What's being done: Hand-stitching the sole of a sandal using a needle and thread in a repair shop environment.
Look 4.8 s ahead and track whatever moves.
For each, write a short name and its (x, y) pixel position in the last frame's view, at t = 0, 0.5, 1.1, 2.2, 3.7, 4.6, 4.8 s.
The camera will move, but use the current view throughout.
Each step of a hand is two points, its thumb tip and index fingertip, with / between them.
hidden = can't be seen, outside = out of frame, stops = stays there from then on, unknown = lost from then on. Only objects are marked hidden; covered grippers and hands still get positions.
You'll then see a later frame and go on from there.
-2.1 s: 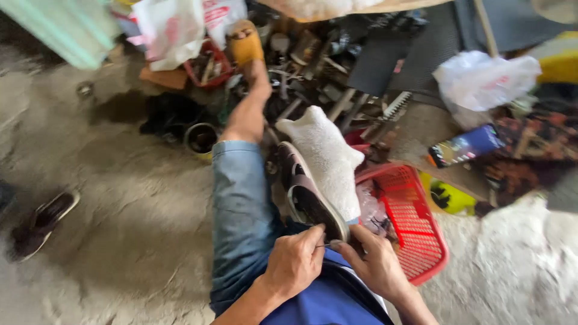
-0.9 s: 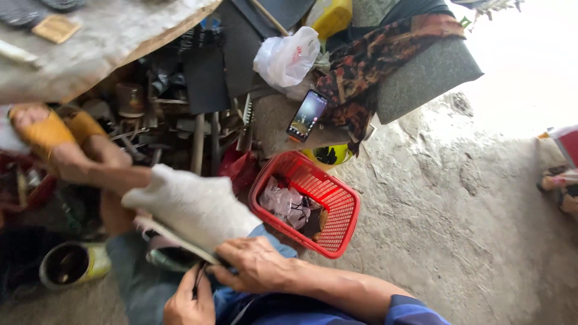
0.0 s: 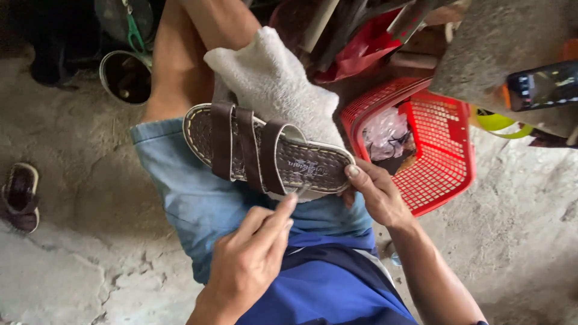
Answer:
brown strapped sandal: (268, 152) (268, 150) (271, 152) (264, 171) (239, 198) (252, 180) (267, 176)
stitching awl needle: (299, 192) (306, 179) (303, 185) hidden (261, 213) (249, 224) (264, 214)
left hand: (286, 223)/(291, 196) (293, 211)/(302, 183) (285, 217)/(298, 191) (274, 218)/(284, 193) (243, 231)/(237, 236) (278, 235)/(252, 225) (299, 219)/(272, 209)
right hand: (349, 169)/(343, 187) (348, 170)/(337, 185) (339, 184)/(352, 197) (293, 210)/(307, 207) (266, 234)/(260, 218) (322, 308)/(312, 302) (301, 229)/(305, 183)

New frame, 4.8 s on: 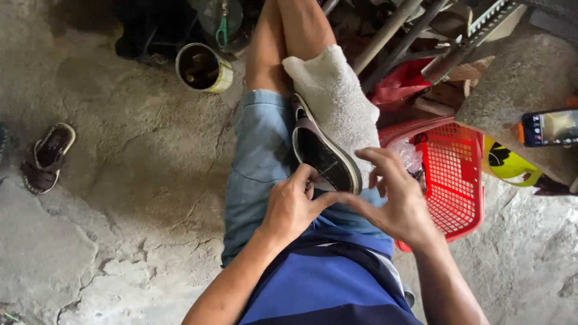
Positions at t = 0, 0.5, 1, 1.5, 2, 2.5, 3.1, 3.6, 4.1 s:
brown strapped sandal: (321, 149) (332, 138) (332, 139) (330, 136) (328, 137) (329, 136) (332, 136) (329, 139) (327, 140)
stitching awl needle: (310, 183) (295, 186) (344, 175) (348, 159) (310, 172) (321, 165) (233, 216) (77, 190) (338, 177)
dark stitching thread: (327, 169) hidden hidden hidden hidden (334, 150) (312, 179) hidden hidden
left hand: (342, 192)/(317, 181) (319, 180)/(315, 180) (350, 174)/(347, 174) (335, 155)/(338, 148) (329, 176)/(333, 175) (347, 164)/(343, 166) (262, 230)/(248, 233) (105, 203)/(81, 195) (326, 178)/(330, 175)
right hand: (345, 198)/(360, 152) (377, 164)/(369, 177) (373, 163)/(366, 171) (368, 167)/(361, 170) (364, 169)/(359, 167) (366, 170)/(359, 166) (370, 169)/(361, 167) (366, 173)/(360, 171) (362, 174)/(365, 176)

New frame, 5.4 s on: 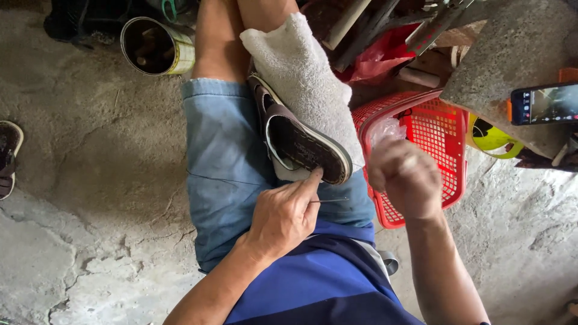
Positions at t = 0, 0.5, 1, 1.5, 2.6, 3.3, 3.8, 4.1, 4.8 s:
brown strapped sandal: (298, 135) (303, 128) (298, 127) (296, 126) (287, 148) (277, 151) (273, 158) (274, 164) (246, 166)
stitching awl needle: (314, 202) (309, 176) (303, 146) (327, 152) hidden hidden (287, 181) (288, 182) (172, 224)
left hand: (307, 190)/(322, 172) (316, 179)/(331, 160) (288, 175)/(293, 152) (313, 180)/(322, 160) (289, 197)/(307, 173) (278, 191)/(290, 182) (262, 198)/(261, 200) (269, 200)/(265, 201) (201, 222)/(175, 231)
right hand: (411, 160)/(386, 174) (345, 169)/(346, 173) (353, 152)/(352, 171) (354, 150)/(347, 171) (313, 189)/(327, 190) (319, 208)/(323, 184) (303, 198)/(297, 189) (306, 199)/(299, 188) (285, 200)/(278, 184)

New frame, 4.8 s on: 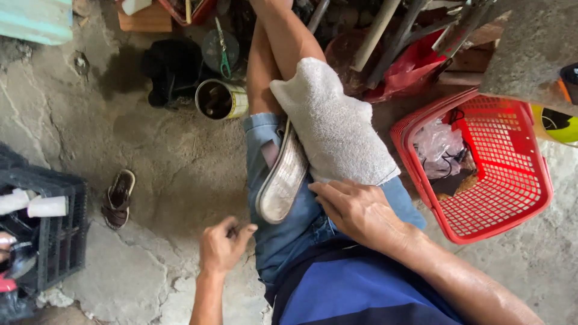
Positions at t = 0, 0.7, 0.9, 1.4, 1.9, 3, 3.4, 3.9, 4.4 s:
brown strapped sandal: (283, 173) (288, 170) (304, 163) (325, 152) (328, 142) (321, 139) stops
stitching awl needle: (232, 232) (261, 222) (269, 220) (307, 191) (320, 171) (338, 164) (339, 160) (345, 162) (343, 169)
dark stitching thread: hidden hidden hidden (321, 175) (330, 156) (345, 157) hidden hidden hidden
left hand: (254, 229)/(236, 240) (279, 214)/(276, 228) (287, 210)/(288, 221) (329, 192)/(318, 173) (336, 167)/(341, 162) (351, 166)/(351, 168) (337, 159)/(333, 168) (338, 159)/(338, 155) (336, 168)/(336, 166)
right hand: (318, 200)/(312, 187) (301, 230)/(298, 181) (330, 207)/(335, 167) (364, 187)/(368, 186) (374, 169)/(372, 176) (367, 169)/(368, 166) stops

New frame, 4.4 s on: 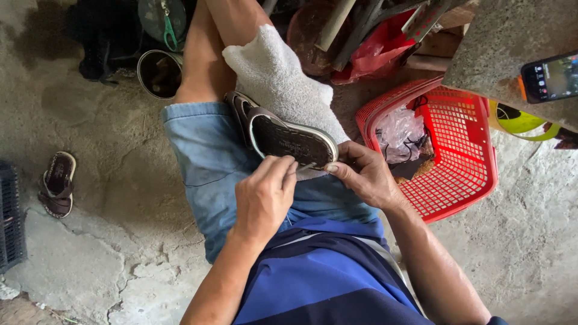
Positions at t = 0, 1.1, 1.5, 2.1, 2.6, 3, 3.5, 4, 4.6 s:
brown strapped sandal: (281, 134) (281, 132) (281, 134) (281, 133) (285, 135) (293, 142) (294, 151) (294, 151) (297, 156)
stitching awl needle: (303, 168) (310, 160) (281, 167) (301, 183) (283, 179) (277, 178) (300, 187) (322, 175) (326, 205)
left hand: (295, 166)/(295, 164) (298, 154)/(294, 156) (291, 163)/(295, 161) (327, 183)/(332, 181) (302, 172)/(302, 156) (291, 173)/(292, 170) (302, 178)/(313, 169) (316, 168)/(326, 165) (316, 193)/(320, 186)
right hand: (328, 167)/(328, 160) (329, 167)/(329, 164) (329, 168)/(330, 164) (330, 167)/(331, 163) (329, 166)/(331, 167) (339, 175)/(341, 187) (354, 175)/(349, 194) (352, 176)/(344, 191) (349, 186)/(351, 197)

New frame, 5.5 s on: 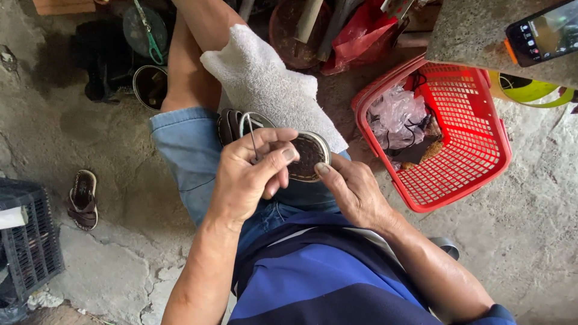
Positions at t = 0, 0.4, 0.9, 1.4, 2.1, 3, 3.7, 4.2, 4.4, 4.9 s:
brown strapped sandal: (275, 146) (265, 155) (260, 169) (261, 165) (279, 153) (288, 153) (275, 151) (282, 151) stops
stitching awl needle: (253, 144) (283, 200) (273, 193) (276, 191) (207, 232) (303, 194) (300, 203) (319, 199) (325, 193) (162, 256)
dark stitching thread: hidden hidden hidden hidden (264, 193) hidden (357, 156) hidden hidden hidden
left hand: (295, 151)/(297, 131) (282, 185)/(276, 153) (272, 195)/(243, 144) (273, 192)/(245, 143) (234, 231)/(229, 186) (292, 193)/(296, 187) (302, 192)/(311, 176) (309, 196)/(313, 169) (315, 195)/(314, 165) (180, 245)/(190, 244)
right hand: (325, 164)/(324, 182) (308, 181)/(319, 190) (295, 203)/(312, 208) (292, 199)/(309, 204) (328, 175)/(343, 184) (337, 186)/(343, 170) (409, 125)/(388, 131) (330, 185)/(327, 165) (333, 178)/(350, 182) (332, 172)/(332, 170)

